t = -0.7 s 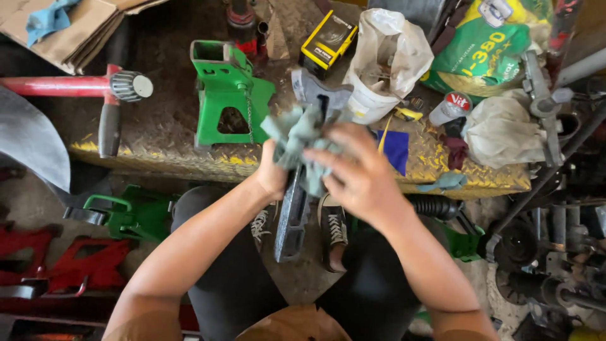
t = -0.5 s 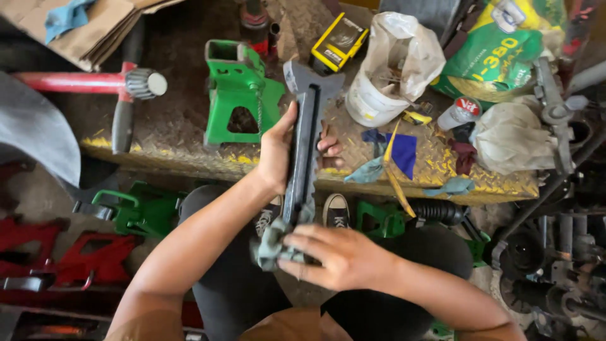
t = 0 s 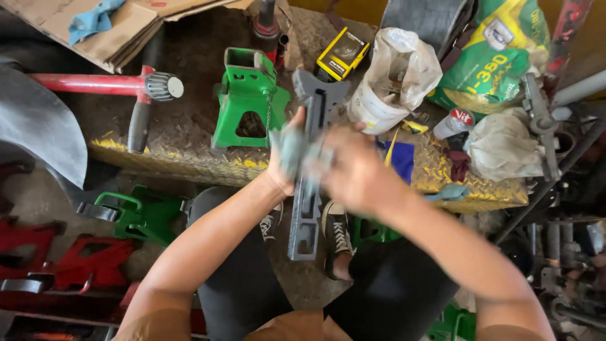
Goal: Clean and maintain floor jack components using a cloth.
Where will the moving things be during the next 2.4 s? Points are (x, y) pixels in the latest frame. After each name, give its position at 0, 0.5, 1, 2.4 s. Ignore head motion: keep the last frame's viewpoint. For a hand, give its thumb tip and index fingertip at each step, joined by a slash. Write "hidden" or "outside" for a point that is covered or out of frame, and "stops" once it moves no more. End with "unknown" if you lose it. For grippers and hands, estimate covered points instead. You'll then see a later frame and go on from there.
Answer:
gray-green cleaning cloth: (298, 153) (313, 110) (281, 273) (284, 248)
left hand: (294, 113)/(336, 130) (316, 117)/(351, 138) (312, 118)/(343, 138) (324, 128)/(339, 140)
right hand: (323, 172)/(307, 160) (343, 143)/(318, 127) (322, 273)/(293, 274) (320, 257)/(299, 247)

